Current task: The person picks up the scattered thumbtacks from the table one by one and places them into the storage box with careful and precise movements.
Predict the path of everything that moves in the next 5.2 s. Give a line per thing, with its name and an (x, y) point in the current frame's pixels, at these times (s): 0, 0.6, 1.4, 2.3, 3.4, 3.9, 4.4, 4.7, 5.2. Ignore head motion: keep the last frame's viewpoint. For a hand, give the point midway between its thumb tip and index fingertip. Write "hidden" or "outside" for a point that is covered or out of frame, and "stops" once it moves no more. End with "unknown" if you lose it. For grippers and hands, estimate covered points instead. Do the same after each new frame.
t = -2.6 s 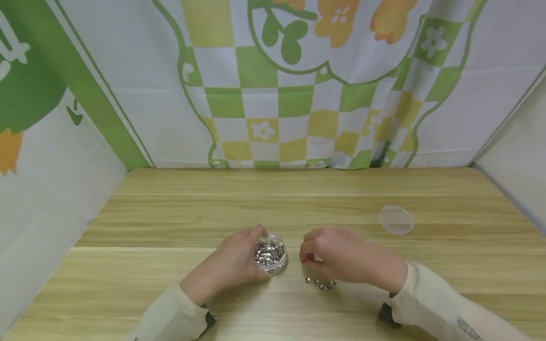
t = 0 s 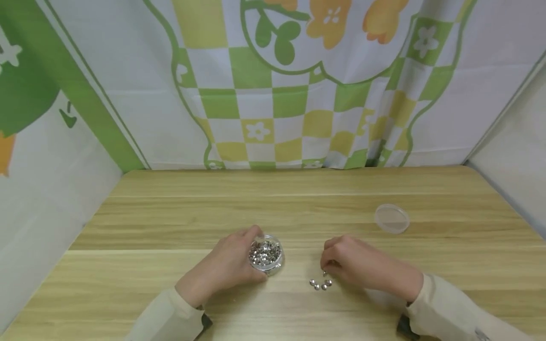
right hand: (318, 266) (259, 247) (309, 266) (270, 253) (315, 267) (317, 283) (299, 262) (258, 242) (267, 246)

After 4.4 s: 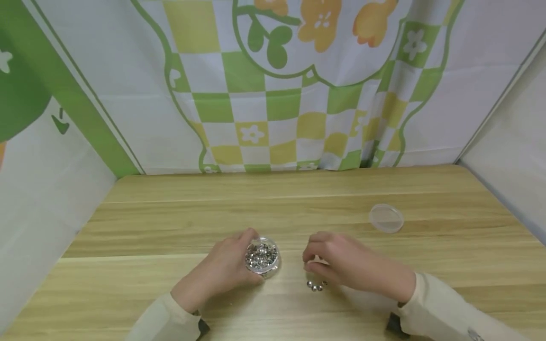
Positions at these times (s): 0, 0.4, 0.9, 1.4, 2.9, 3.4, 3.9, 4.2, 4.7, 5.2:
silver thumbtack: (325, 283) (325, 283) (325, 283) hidden (264, 251) hidden hidden hidden hidden hidden
right hand: (295, 263) (254, 244) (262, 248) unknown

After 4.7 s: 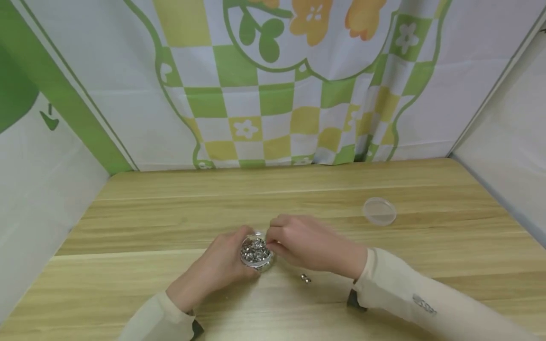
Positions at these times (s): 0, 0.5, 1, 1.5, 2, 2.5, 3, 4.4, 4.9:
right hand: (262, 246) (251, 246) (292, 264) (297, 275) (273, 251) (238, 241) (280, 255) (244, 242) (290, 234)

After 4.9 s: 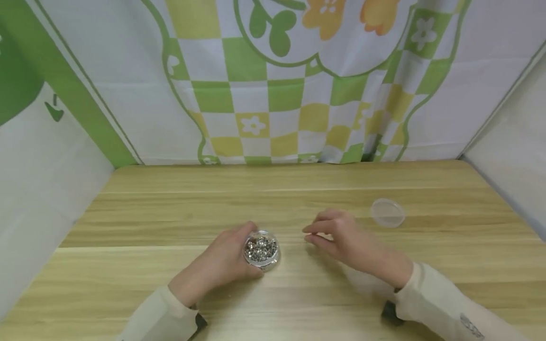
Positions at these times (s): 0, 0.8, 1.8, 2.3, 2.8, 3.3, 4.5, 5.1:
clear round thumbtack storage box: (261, 249) (288, 252) (300, 252) (308, 250) (308, 250) (308, 250) (307, 249) hidden
translucent round plastic lid: (388, 212) (389, 214) (360, 222) (318, 244) (311, 247) (311, 248) (308, 246) hidden
left hand: (254, 252) (281, 254) (292, 252) (300, 248) stops
right hand: (297, 234) (374, 209) (343, 217) (301, 239) (294, 244) (294, 246) (302, 252) unknown

